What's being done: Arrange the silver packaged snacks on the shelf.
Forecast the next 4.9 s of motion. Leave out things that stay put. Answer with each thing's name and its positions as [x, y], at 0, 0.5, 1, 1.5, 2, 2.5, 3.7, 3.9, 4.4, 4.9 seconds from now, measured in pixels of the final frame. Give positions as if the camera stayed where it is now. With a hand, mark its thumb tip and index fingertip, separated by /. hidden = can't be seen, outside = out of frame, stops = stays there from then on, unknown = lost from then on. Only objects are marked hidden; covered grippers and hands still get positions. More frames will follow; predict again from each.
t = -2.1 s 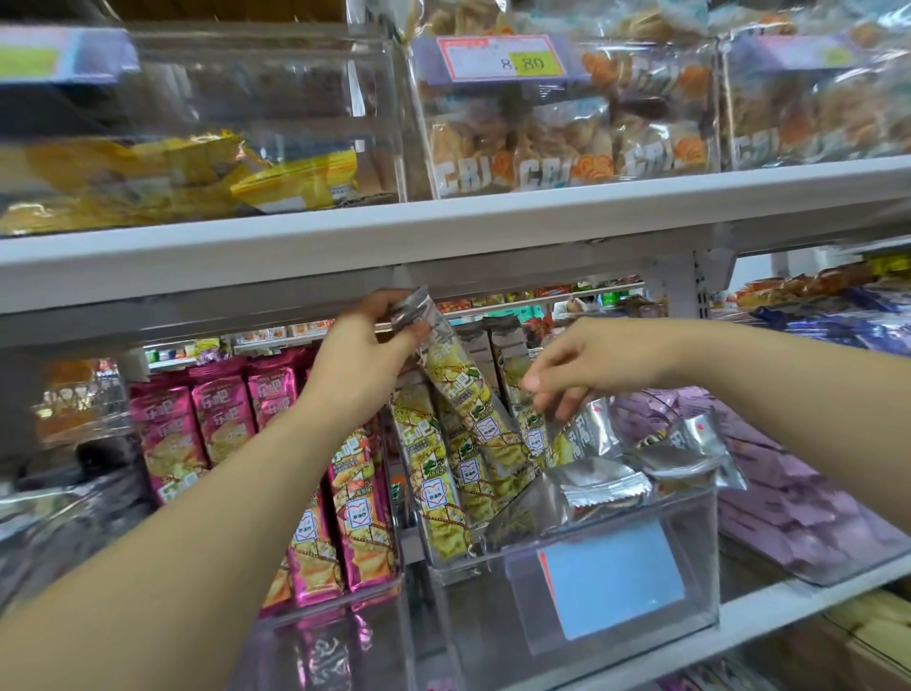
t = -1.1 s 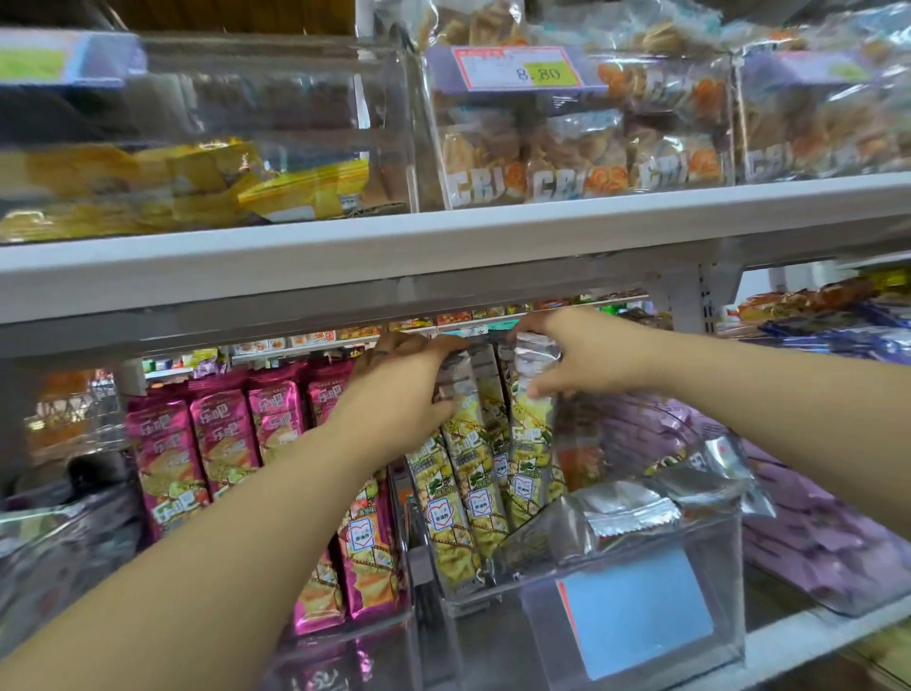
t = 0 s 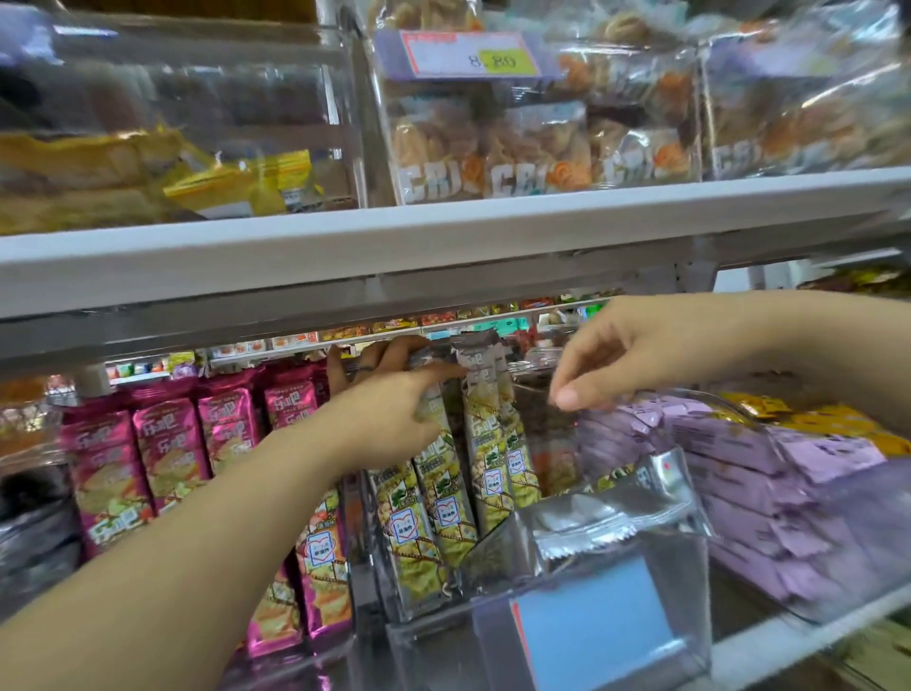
silver and yellow snack pack: [633, 482] [655, 466] [534, 416] [518, 434] [516, 437] [520, 443] hidden hidden hidden hidden
silver and yellow snack pack: [569, 534] [569, 534] [569, 534] [569, 534] [569, 534] [569, 534] [507, 454] [497, 458] [494, 462] [497, 472]
silver and yellow snack pack: hidden hidden hidden [659, 520] [659, 520] hidden [551, 431] [559, 410] [537, 447] [537, 456]
left hand: [431, 417]/[473, 358] [433, 406]/[471, 357] [431, 411]/[472, 356] [436, 405]/[477, 369] [439, 410]/[476, 377] [475, 390]/[501, 372] [495, 377]/[487, 326] [480, 377]/[461, 350] [475, 363]/[462, 324] [481, 422]/[488, 319]
right hand: [555, 407]/[548, 413] [660, 478]/[613, 457] [529, 341]/[526, 345] [524, 362]/[488, 336] [502, 386]/[469, 336] [607, 500]/[554, 484] [539, 385]/[531, 330] [546, 341]/[544, 281] [514, 386]/[488, 320] [524, 414]/[481, 323]

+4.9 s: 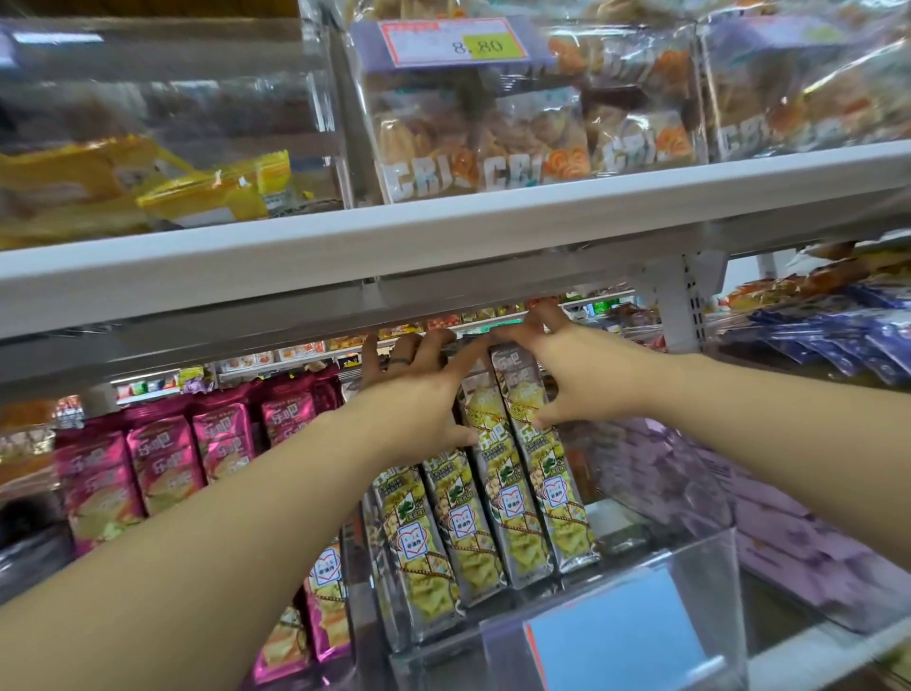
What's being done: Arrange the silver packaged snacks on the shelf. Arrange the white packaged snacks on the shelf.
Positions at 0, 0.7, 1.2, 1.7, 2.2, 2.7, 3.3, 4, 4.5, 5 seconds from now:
silver and yellow snack pack: [504, 482] [485, 470] [485, 470] [485, 470] [485, 470] hidden hidden hidden hidden hidden
left hand: [487, 429]/[489, 321] [444, 422]/[438, 323] [444, 427]/[444, 320] [370, 512]/[401, 442] outside outside outside outside outside outside
right hand: [532, 418]/[483, 325] [516, 460]/[461, 417] [522, 461]/[467, 410] [436, 566]/[393, 521] outside outside outside outside outside outside

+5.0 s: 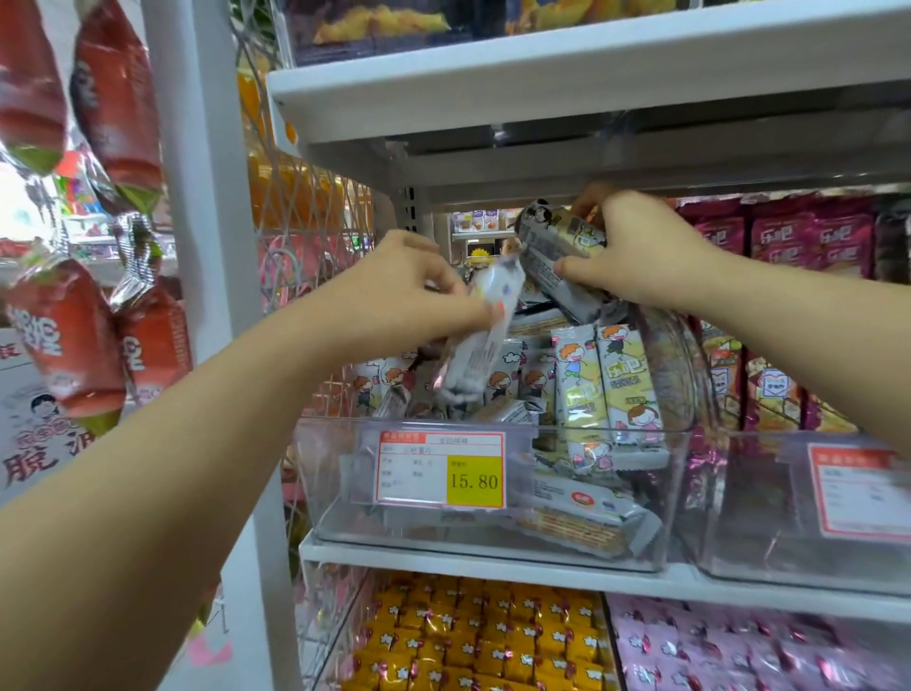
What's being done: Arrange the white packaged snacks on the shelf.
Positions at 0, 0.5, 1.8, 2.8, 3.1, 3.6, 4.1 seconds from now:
white cartoon snack pack: [562, 239] [561, 249] [518, 245] [529, 260] stops
white cartoon snack pack: [481, 328] [474, 283] [474, 292] [487, 277] stops
white cartoon snack pack: hidden hidden hidden [569, 281] [566, 291] [568, 282] [558, 225]
left hand: [498, 316]/[462, 331] [513, 219]/[461, 257] [511, 283]/[487, 236] [520, 239]/[500, 235] [508, 245]/[488, 220] [513, 271]/[509, 229] [487, 280]/[478, 230]
right hand: [549, 260]/[569, 216] [549, 261]/[564, 218] [527, 258]/[498, 219] [539, 258]/[523, 233] [567, 256]/[540, 230] [552, 306]/[555, 235] [573, 218]/[569, 202]

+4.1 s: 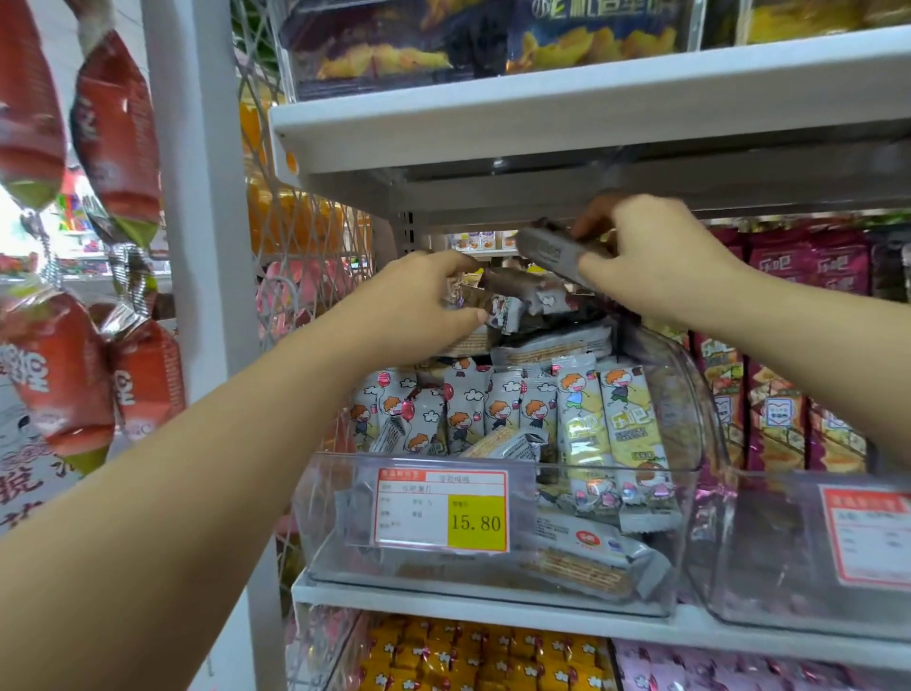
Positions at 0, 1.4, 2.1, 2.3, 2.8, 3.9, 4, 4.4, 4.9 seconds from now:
white cartoon snack pack: [558, 254] [550, 321] [572, 326] [567, 324] [517, 256] [521, 286] [522, 288] [543, 278] [543, 278]
left hand: [488, 308]/[478, 257] [481, 324]/[475, 259] [573, 375]/[576, 348] [564, 376]/[578, 348] [470, 294]/[514, 291] [479, 281]/[506, 284] [479, 281]/[506, 284] [531, 315]/[549, 308] [598, 400]/[591, 329]
right hand: [573, 247]/[569, 230] [526, 283]/[516, 268] [557, 331]/[537, 314] [553, 341]/[527, 344] [547, 277]/[514, 254] [524, 297]/[510, 262] [527, 313]/[511, 267] [571, 319]/[563, 309] [597, 407]/[570, 353]

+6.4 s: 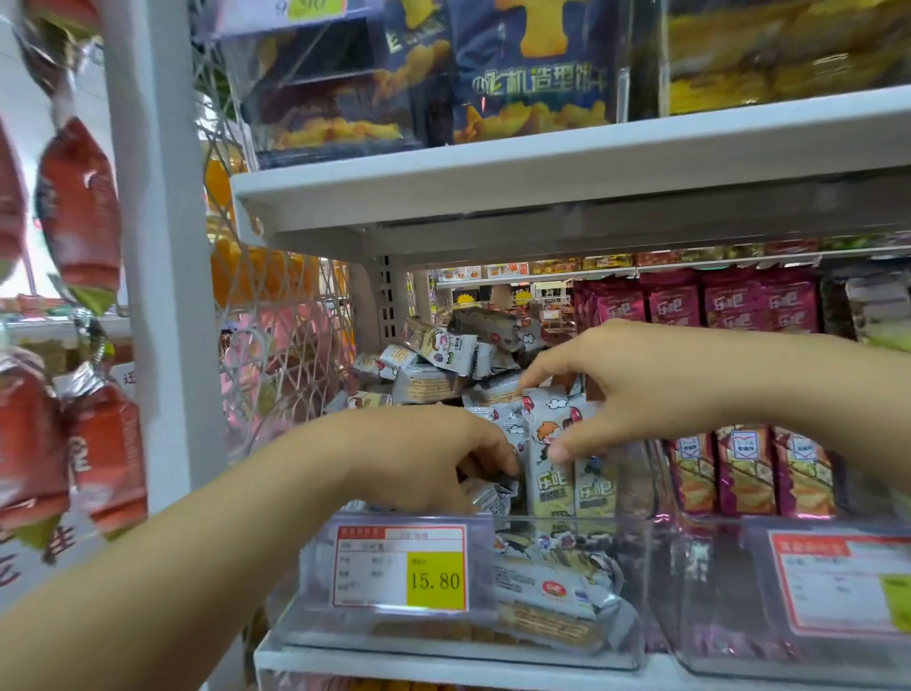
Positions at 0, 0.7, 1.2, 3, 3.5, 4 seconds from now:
pair of white cartoon snack packs: [572, 463] [570, 458] [587, 339] [614, 339] [606, 344] [605, 343]
white cartoon snack pack: [481, 496] [447, 433] [456, 344] [512, 389] stops
left hand: [486, 498]/[530, 467] [433, 441]/[484, 389] [437, 363]/[437, 336] unknown
right hand: [536, 452]/[498, 377] [545, 439]/[520, 383] [578, 327]/[563, 283] [602, 319]/[588, 272] [597, 326]/[582, 281] [593, 328]/[578, 280]

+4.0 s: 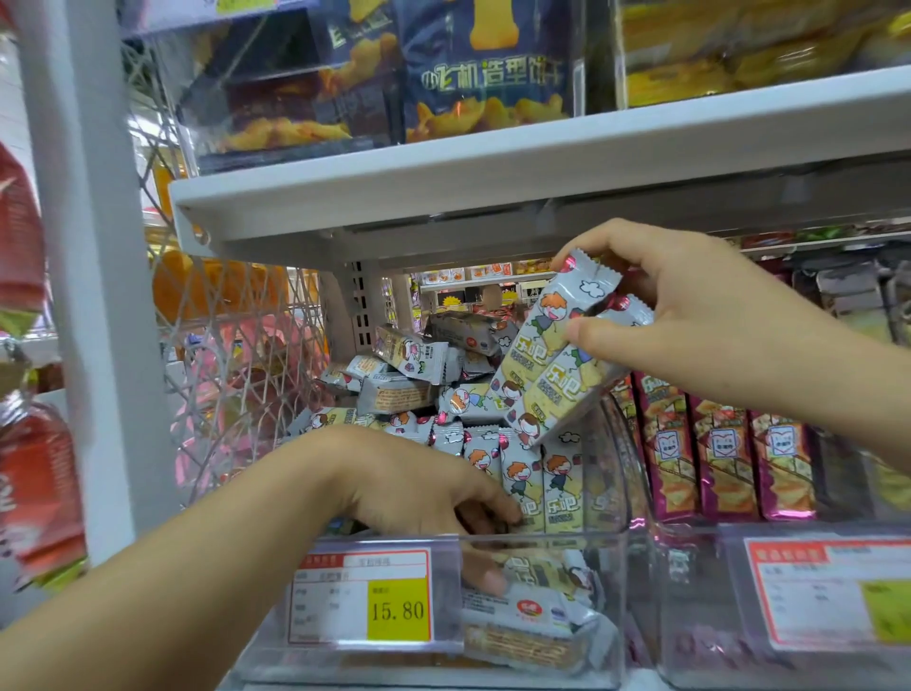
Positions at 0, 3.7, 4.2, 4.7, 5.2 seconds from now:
pair of white cartoon snack packs: [565, 350] [538, 460] [541, 459] [542, 469] [542, 521]
white cartoon snack pack: [530, 624] hidden [531, 614] [486, 597] [480, 593]
right hand: [557, 333]/[542, 282] [509, 433]/[456, 387] [505, 433]/[460, 381] [510, 453]/[482, 400] [507, 476]/[504, 446]

